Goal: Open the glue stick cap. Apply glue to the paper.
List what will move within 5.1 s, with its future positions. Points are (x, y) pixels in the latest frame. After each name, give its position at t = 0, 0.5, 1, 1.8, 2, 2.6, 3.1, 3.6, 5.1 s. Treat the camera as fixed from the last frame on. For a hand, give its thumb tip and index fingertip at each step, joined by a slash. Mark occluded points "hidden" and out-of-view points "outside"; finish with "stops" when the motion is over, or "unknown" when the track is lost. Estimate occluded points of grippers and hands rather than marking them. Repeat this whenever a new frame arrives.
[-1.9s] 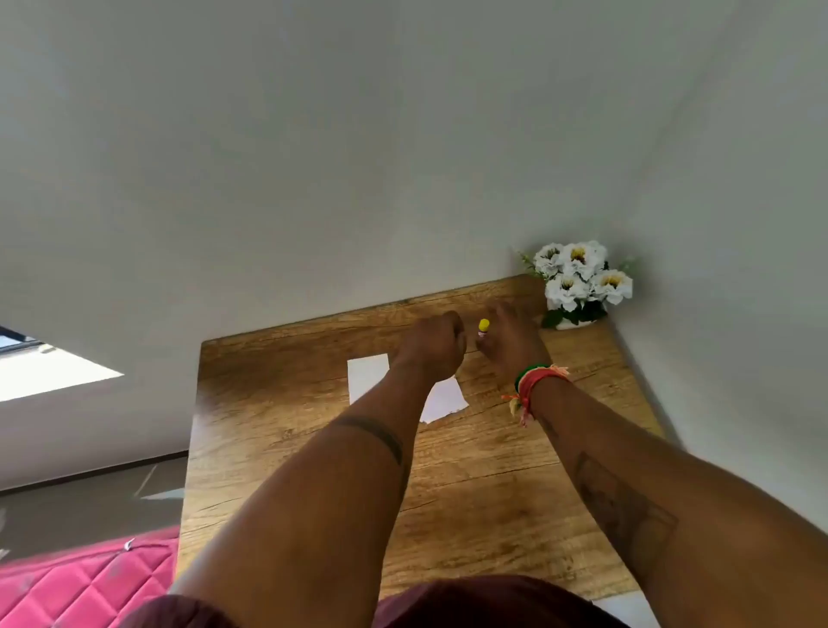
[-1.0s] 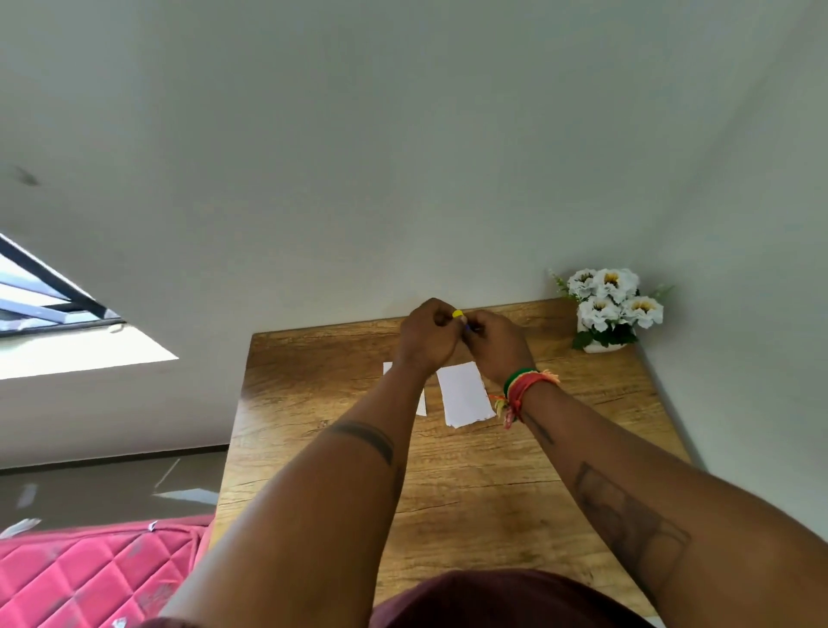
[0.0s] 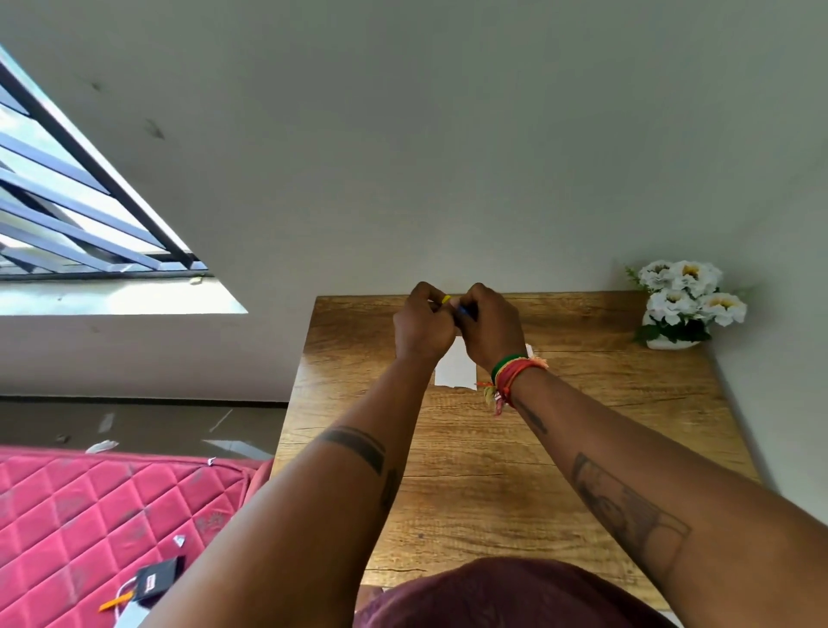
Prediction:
blue glue stick: (463, 312) (449, 298) (429, 304) (443, 291) (457, 282) (462, 273) (467, 265) stops
yellow glue stick cap: (445, 299) (399, 299) (396, 325) hidden hidden hidden (395, 332) stops
left hand: (450, 300)/(444, 300) (402, 299)/(398, 298) (392, 329)/(394, 325) (444, 288)/(442, 291) (461, 279)/(453, 278) (464, 270)/(457, 268) (467, 263)/(463, 260) (469, 258)/(467, 255) (469, 256)/(468, 253)
right hand: (456, 313)/(463, 313) (445, 303)/(444, 294) (423, 310)/(423, 300) (442, 296)/(449, 290) (450, 295)/(465, 287) (465, 296)/(465, 291) (475, 286)/(463, 286) (484, 282)/(471, 280) (490, 266)/(469, 276)

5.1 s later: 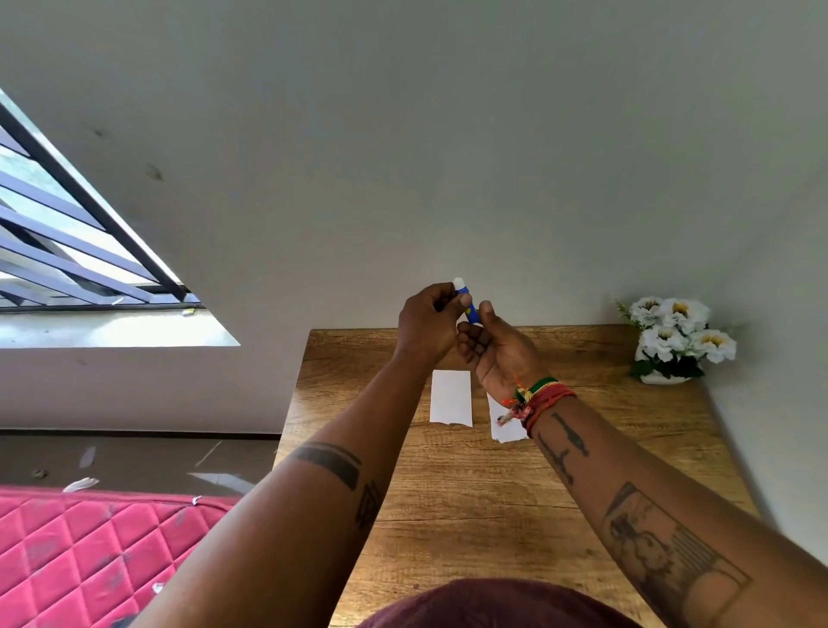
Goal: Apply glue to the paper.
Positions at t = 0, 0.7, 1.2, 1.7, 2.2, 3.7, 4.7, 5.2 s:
blue glue stick: (466, 300) (476, 317) (478, 367) (471, 362) (473, 381) (462, 410) (482, 377) (464, 372)
left hand: (464, 295)/(462, 292) (464, 327)/(459, 313) (441, 404)/(445, 376) (447, 408)/(447, 376) (448, 405)/(446, 377) (442, 411)/(431, 390) (463, 419)/(452, 405) (460, 433)/(455, 410)
right hand: (484, 305)/(463, 314) (482, 329)/(475, 323) (477, 373)/(474, 364) (470, 366)/(472, 362) (469, 386)/(470, 380) (459, 415)/(457, 408) (480, 382)/(479, 378) (466, 376)/(462, 369)

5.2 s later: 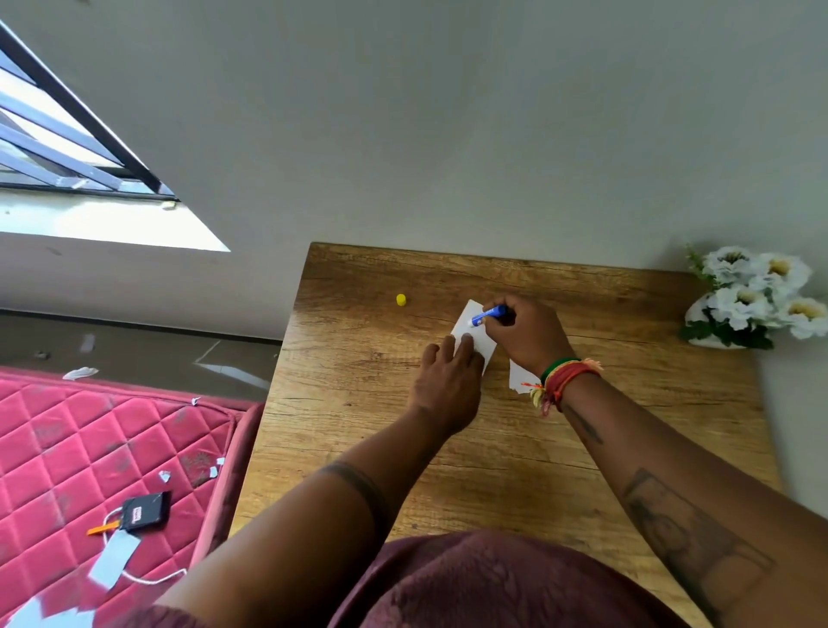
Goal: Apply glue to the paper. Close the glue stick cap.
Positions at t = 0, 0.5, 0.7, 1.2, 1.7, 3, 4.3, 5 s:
blue glue stick: (489, 315) (466, 329) (456, 337) (468, 311) (479, 305) (504, 308) (480, 297) (471, 290)
white paper piece: (474, 334) (457, 334) (457, 334) (465, 339) (468, 333) (476, 336) (469, 348) (469, 348)
left hand: (475, 380)/(471, 353) (477, 392)/(470, 367) (472, 399)/(467, 373) (472, 389)/(468, 365) (467, 376)/(472, 349) (476, 375)/(479, 356) (479, 305)/(485, 293) (469, 297)/(474, 291)
right hand: (491, 320)/(487, 310) (469, 334)/(461, 325) (458, 341)/(454, 334) (470, 313)/(466, 308) (482, 309)/(479, 303) (508, 323)/(507, 310) (483, 323)/(471, 304) (468, 318)/(465, 310)

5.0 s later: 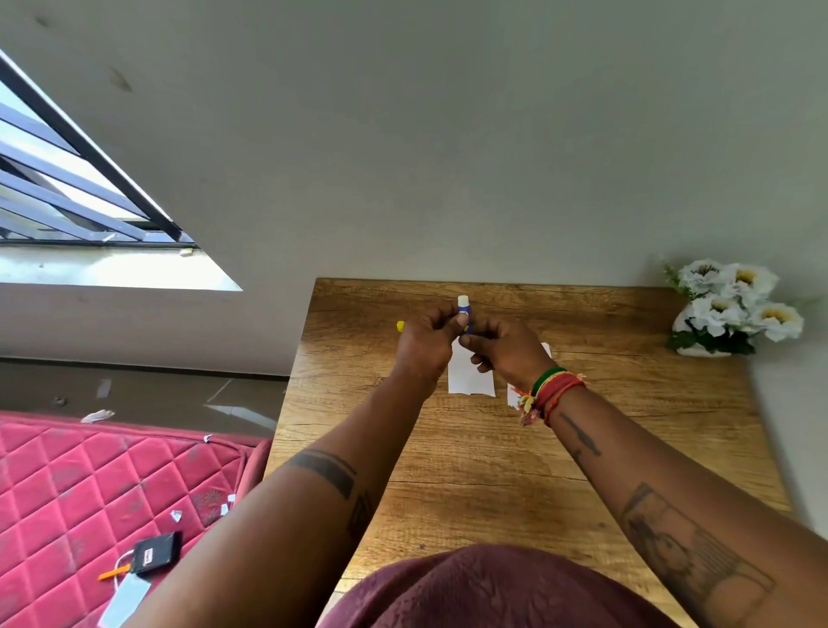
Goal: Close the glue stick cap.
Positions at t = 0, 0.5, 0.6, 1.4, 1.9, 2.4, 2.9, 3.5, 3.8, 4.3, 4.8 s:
blue glue stick: (463, 312) (460, 317) (458, 317) (414, 329) (392, 333) (416, 330) (428, 328) (456, 339) (444, 357) (408, 367) (390, 383)
yellow glue stick cap: (400, 325) (400, 325) (400, 325) (400, 325) (402, 324) (423, 309) (428, 311) (457, 317) (446, 338) (433, 344) (409, 384)
left hand: (462, 318)/(467, 312) (457, 322)/(460, 316) (455, 320)/(458, 313) (412, 331)/(415, 325) (393, 333)/(396, 326) (415, 332)/(418, 326) (429, 324)/(433, 324) (456, 335)/(463, 331) (444, 356)/(452, 356) (411, 372)/(406, 364) (391, 390)/(387, 375)
right hand: (463, 338)/(460, 331) (451, 340)/(452, 342) (448, 339)/(447, 334) (410, 357)/(415, 340) (404, 328)/(395, 320) (427, 309)/(418, 304) (440, 314)/(428, 301) (452, 365)/(454, 306) (443, 359)/(453, 323) (427, 353)/(426, 339) (413, 391)/(409, 370)

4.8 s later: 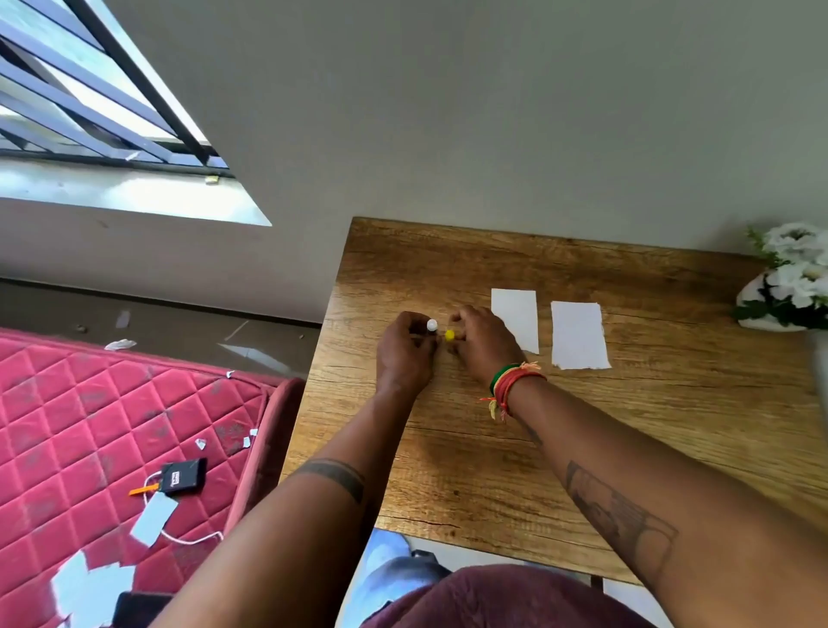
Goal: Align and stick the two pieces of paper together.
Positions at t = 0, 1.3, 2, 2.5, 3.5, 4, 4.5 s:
white paper piece with ragged edge: (580, 335) (567, 320) (517, 313) (513, 316) (515, 320) (514, 320) (521, 322)
left hand: (432, 339)/(429, 323) (509, 353)/(508, 348) (493, 330)/(489, 322) (495, 337)/(492, 330) (501, 342)/(512, 290) (499, 347)/(502, 326) (502, 357)/(508, 335)
right hand: (454, 341)/(451, 320) (576, 338)/(587, 331) (523, 328)/(544, 313) (517, 335)/(538, 303) (526, 331)/(530, 287) (528, 333)/(534, 289) (546, 332)/(533, 313)

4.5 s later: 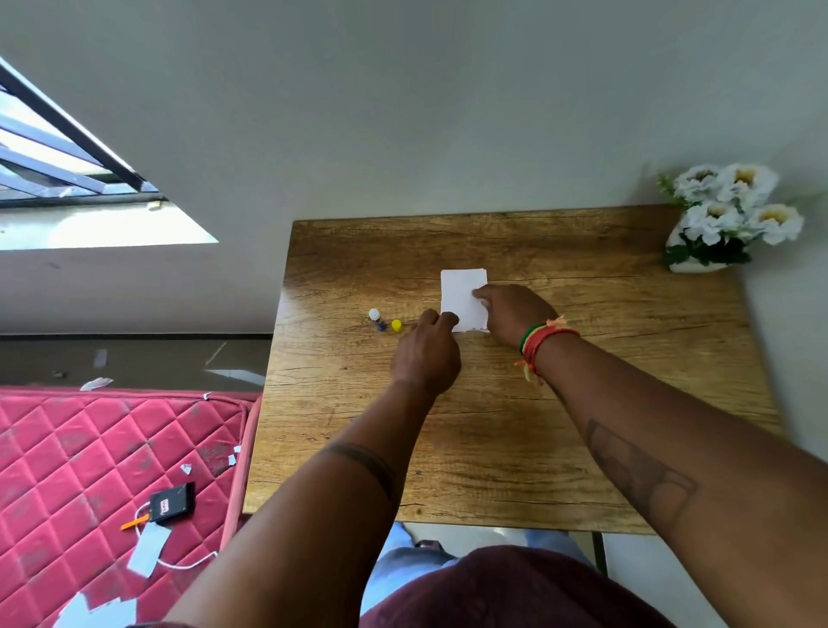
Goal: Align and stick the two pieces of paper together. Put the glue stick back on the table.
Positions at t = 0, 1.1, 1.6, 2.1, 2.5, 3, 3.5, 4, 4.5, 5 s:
blue glue stick: (378, 320) (378, 320) (378, 320) (378, 320) (377, 314) (388, 299) (376, 311) (382, 328) (384, 332) (394, 318)
yellow glue stick cap: (396, 324) (396, 324) (396, 324) (398, 324) (398, 319) (400, 328) (398, 324) (404, 322) (392, 317) (395, 303)
left hand: (447, 335)/(452, 314) (458, 320)/(461, 306) (447, 330)/(449, 319) (374, 333)/(366, 337) (376, 317)/(371, 310) (390, 303)/(387, 300) (377, 313)/(374, 314) (384, 331)/(377, 326) (387, 335)/(382, 331) (396, 318)/(390, 320)
right hand: (488, 305)/(476, 289) (486, 307)/(500, 325) (473, 317)/(472, 319) (396, 334)/(400, 320) (385, 325)/(385, 312) (394, 319)/(388, 311) (392, 343)/(401, 317) (404, 327)/(405, 322) (389, 320)/(393, 319) (416, 337)/(394, 276)

